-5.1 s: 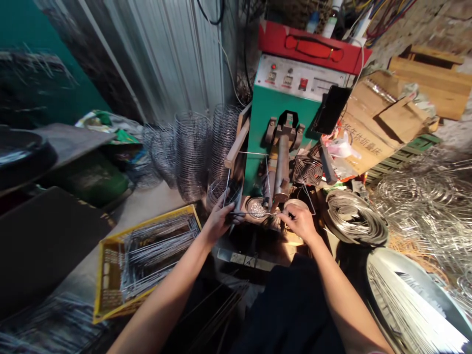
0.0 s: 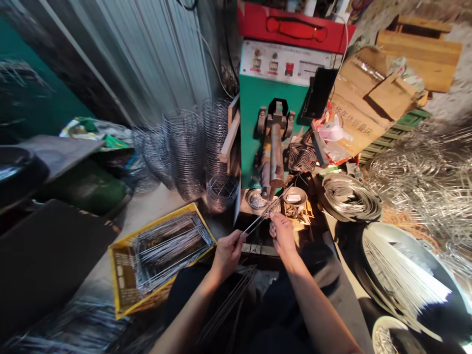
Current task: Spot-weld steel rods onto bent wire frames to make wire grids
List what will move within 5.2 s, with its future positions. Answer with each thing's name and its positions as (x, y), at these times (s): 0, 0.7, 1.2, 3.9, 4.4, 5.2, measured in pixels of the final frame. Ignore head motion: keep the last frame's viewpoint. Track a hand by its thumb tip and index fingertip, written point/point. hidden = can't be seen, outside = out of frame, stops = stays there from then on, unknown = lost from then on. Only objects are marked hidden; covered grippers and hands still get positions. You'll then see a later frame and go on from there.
rectangular bent wire frame: (264, 213) (261, 210) (273, 201) hidden hidden hidden
rectangular bent wire frame: hidden hidden hidden hidden (275, 283) (262, 285)
left hand: (245, 235)/(242, 246) (245, 228)/(244, 238) (254, 219)/(252, 229) unknown
right hand: (271, 214)/(272, 221) (269, 207)/(269, 211) (278, 201)/(279, 209) (402, 286)/(411, 300) (412, 300)/(417, 308) (408, 327)/(380, 286)

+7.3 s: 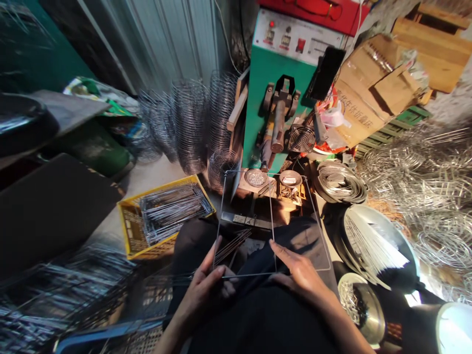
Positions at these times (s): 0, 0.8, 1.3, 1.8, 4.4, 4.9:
rectangular bent wire frame: (271, 220) (269, 215) (265, 188) (263, 148) hidden (275, 198)
straight steel rod: (272, 221) (272, 216) (268, 190) (262, 147) hidden hidden
left hand: (226, 265)/(218, 241) (227, 258)/(219, 235) (232, 227)/(222, 206) (235, 170)/(227, 158) unknown
right hand: (274, 277)/(269, 241) (274, 269)/(269, 235) (267, 232)/(267, 207) (272, 173)/(274, 161) (364, 292)/(366, 292) (357, 239)/(356, 240)

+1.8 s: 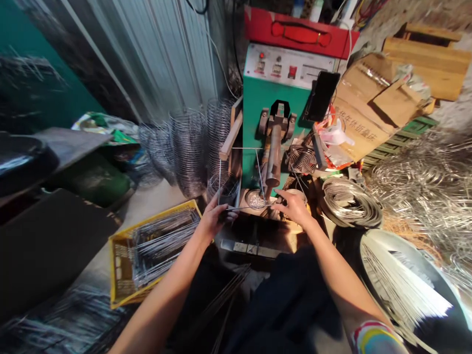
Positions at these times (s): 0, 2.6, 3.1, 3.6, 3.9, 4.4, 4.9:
rectangular bent wire frame: (260, 178) hidden (277, 238) (268, 224) (260, 222) (259, 213) (258, 209)
right hand: (272, 205)/(274, 191) outside (384, 287)/(382, 286) unknown

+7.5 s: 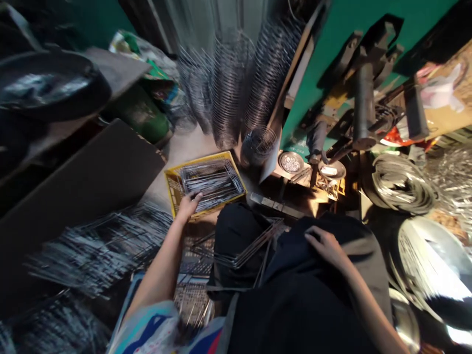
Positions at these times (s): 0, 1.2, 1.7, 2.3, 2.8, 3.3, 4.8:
rectangular bent wire frame: hidden (322, 201) (315, 230) (289, 229) (313, 235) (323, 239) (324, 234)
straight steel rod: hidden hidden hidden (400, 241) (401, 270) (366, 251) (350, 238)
left hand: (205, 193)/(201, 196) (309, 229)/(313, 229) (277, 238)/(267, 220) (255, 267)/(235, 237) (274, 264)/(254, 235) (280, 266)/(260, 235) (287, 263)/(269, 232)

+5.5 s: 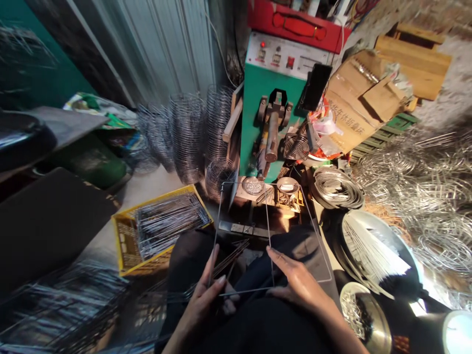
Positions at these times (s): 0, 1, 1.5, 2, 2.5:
rectangular bent wire frame: (268, 236) (270, 230) (266, 227) (263, 183) (259, 156)
straight steel rod: (269, 236) (270, 231) (268, 225) (264, 184) (259, 154)
right hand: (274, 295)/(266, 248) (275, 288)/(267, 243) (271, 282)/(267, 241) (265, 220)/(269, 194) (269, 180)/(272, 167)

